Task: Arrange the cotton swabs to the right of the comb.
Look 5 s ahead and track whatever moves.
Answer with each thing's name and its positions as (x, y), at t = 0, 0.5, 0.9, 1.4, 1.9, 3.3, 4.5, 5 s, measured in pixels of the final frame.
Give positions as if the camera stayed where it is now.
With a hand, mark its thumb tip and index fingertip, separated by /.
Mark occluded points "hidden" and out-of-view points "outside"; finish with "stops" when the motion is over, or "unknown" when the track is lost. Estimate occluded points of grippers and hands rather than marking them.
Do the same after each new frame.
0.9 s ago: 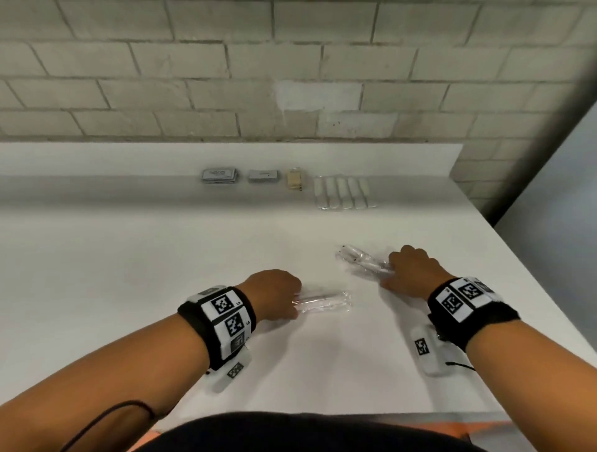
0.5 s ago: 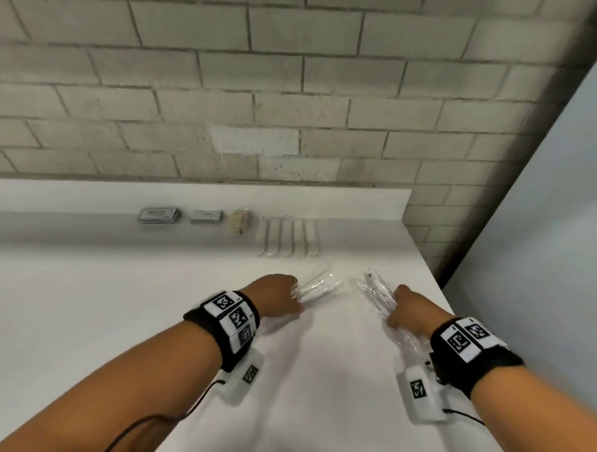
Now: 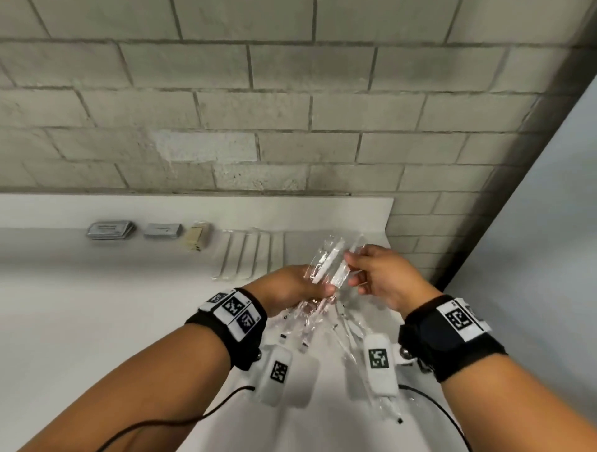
cotton swab in clear wrapper: hidden (301, 264) (304, 238) (306, 263) (318, 265) (297, 252) stops
cotton swab in clear wrapper: hidden (357, 246) (344, 264) (336, 256) (340, 260) (312, 262) (314, 255) (314, 255)
cotton swab in clear wrapper: hidden (353, 352) (353, 352) (353, 352) (353, 352) (353, 352) (349, 287) (338, 263)
left hand: (337, 289)/(333, 291) (307, 244)/(319, 251) (302, 242)/(296, 240) (315, 286)/(306, 295) (301, 261)/(305, 251) (306, 288)/(304, 254) (298, 277)/(304, 256) (320, 279)/(316, 256)
right hand: (342, 254)/(348, 256) (371, 238)/(372, 235) (361, 283)/(341, 274) (363, 289)/(335, 288) (355, 289)/(357, 280) (318, 275)/(314, 250) (372, 304)/(360, 292) (347, 269)/(345, 251)

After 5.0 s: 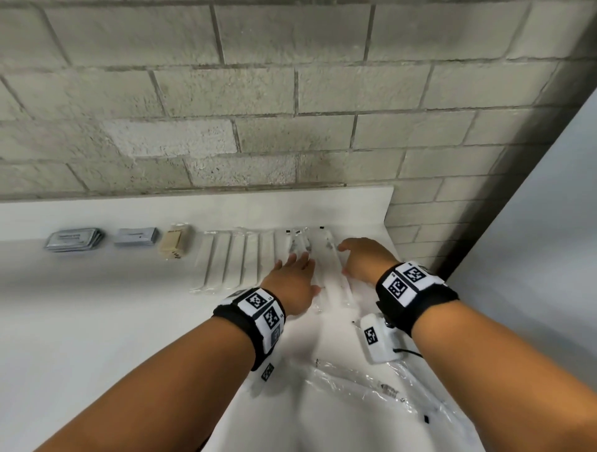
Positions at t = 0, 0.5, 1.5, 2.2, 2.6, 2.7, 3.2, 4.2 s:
cotton swab in clear wrapper: (415, 384) (415, 384) (386, 301) (338, 265) stops
cotton swab in clear wrapper: (366, 389) (366, 389) (366, 389) (366, 389) (346, 417) (351, 417) (381, 263) (352, 254)
left hand: (317, 284)/(311, 257) (315, 286)/(312, 256) (330, 298)/(328, 264) (326, 292)/(326, 262) (314, 296)/(313, 266) (313, 296)/(314, 266) (310, 282)/(307, 254) (327, 285)/(309, 257)
right hand: (346, 270)/(343, 250) (376, 278)/(365, 266) (383, 296)/(367, 273) (353, 258)/(341, 252) (357, 407)/(367, 391) (360, 397)/(364, 388) (382, 253)/(378, 246) (324, 288)/(332, 258)

